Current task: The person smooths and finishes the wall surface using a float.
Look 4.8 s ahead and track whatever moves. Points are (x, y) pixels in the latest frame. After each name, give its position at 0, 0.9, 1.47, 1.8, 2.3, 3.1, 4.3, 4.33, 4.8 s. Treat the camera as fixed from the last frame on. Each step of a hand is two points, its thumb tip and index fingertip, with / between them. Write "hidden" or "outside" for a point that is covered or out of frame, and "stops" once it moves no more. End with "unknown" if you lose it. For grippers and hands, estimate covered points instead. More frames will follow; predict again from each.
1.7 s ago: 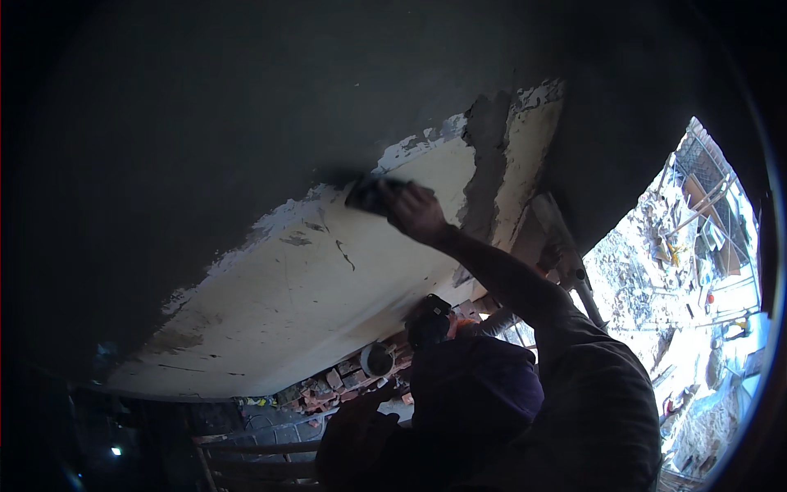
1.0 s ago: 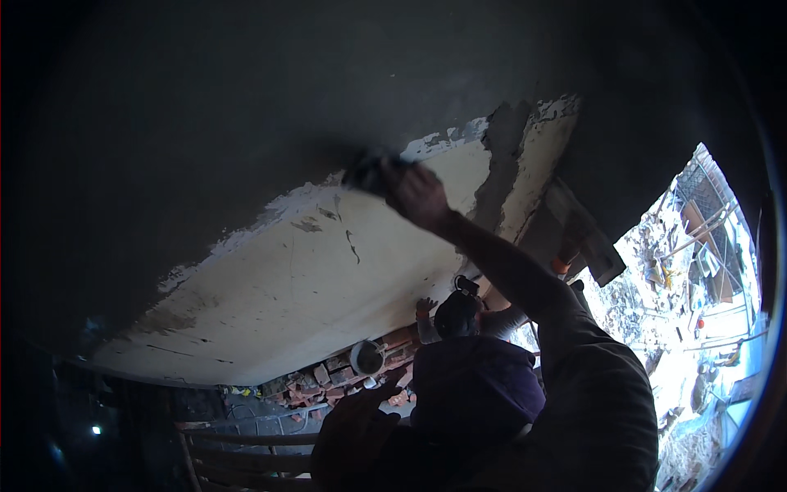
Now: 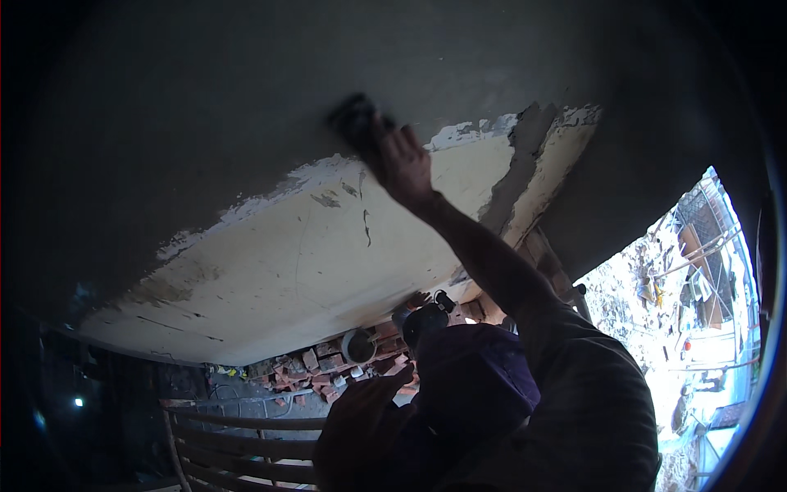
dark rectangular plastering float: (366, 133) (348, 208) (325, 221) (370, 69) (318, 218) (401, 94) (409, 172) (426, 145) (388, 177)
left hand: (408, 409)/(407, 371) (408, 406)/(393, 390) (412, 407)/(393, 399) (412, 411)/(394, 400) (405, 415)/(388, 407) (405, 417)/(390, 404) (393, 411)/(383, 404) stops
right hand: (374, 155)/(377, 113) (353, 204)/(331, 184) (321, 229)/(296, 220) (362, 93)/(358, 54) (326, 215)/(294, 213) (398, 110)/(400, 74) (416, 182)/(412, 151) (423, 161)/(429, 126) (389, 196)/(388, 161)

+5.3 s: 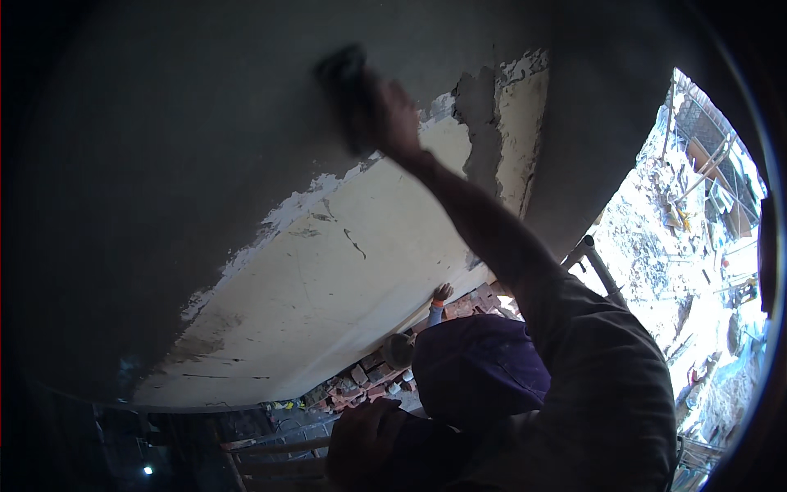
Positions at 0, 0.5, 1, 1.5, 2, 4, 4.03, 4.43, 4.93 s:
dark rectangular plastering float: (353, 98) (407, 44) (392, 149) (390, 213) (399, 151) (335, 229) (323, 211) (274, 204) (219, 151)
left hand: (400, 412)/(392, 406) (401, 413)/(393, 405) (401, 407)/(393, 400) (398, 403)/(392, 397) (398, 407)/(391, 400) (415, 406)/(404, 392) (415, 408)/(403, 394) (425, 412)/(413, 397) (428, 405)/(413, 402)
right hand: (355, 115)/(367, 71) (398, 74)/(410, 40) (395, 154)/(397, 125) (386, 217)/(375, 187) (398, 167)/(412, 128) (344, 228)/(316, 217) (336, 221)/(306, 205) (287, 215)/(258, 198) (232, 159)/(194, 141)

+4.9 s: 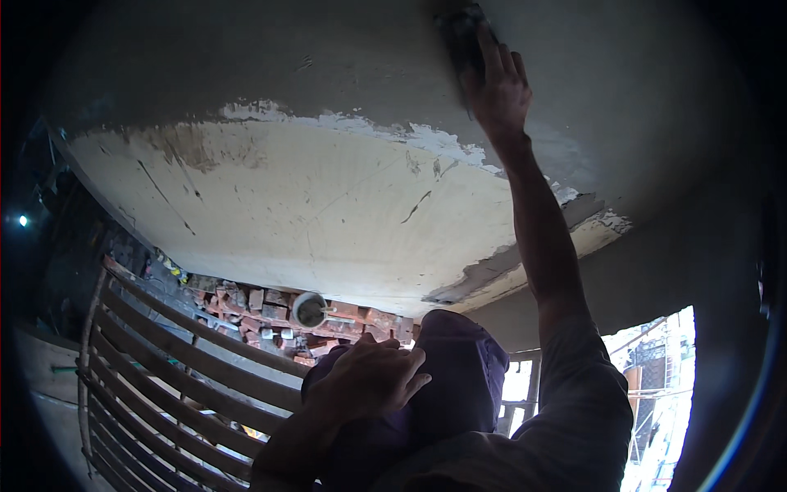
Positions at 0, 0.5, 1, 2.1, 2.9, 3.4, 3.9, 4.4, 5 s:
dark rectangular plastering float: (473, 55) (370, 186) (396, 129) (369, 112) (384, 98) (338, 172) (338, 94) (320, 77) (335, 134)
left hand: (427, 379)/(408, 369) (405, 374)/(398, 351) (226, 439)/(212, 437) (236, 446)/(221, 445) (243, 448)/(227, 452) (249, 450)/(231, 457) (251, 446)/(229, 455) (250, 450)/(234, 458) (252, 441)/(235, 444)
right hand: (465, 68)/(478, 30) (365, 186)/(348, 168) (392, 139)/(375, 116) (376, 125)/(357, 95) (383, 107)/(376, 72) (331, 176)/(310, 160) (340, 103)/(323, 72) (325, 88)/(303, 51) (341, 135)/(313, 120)

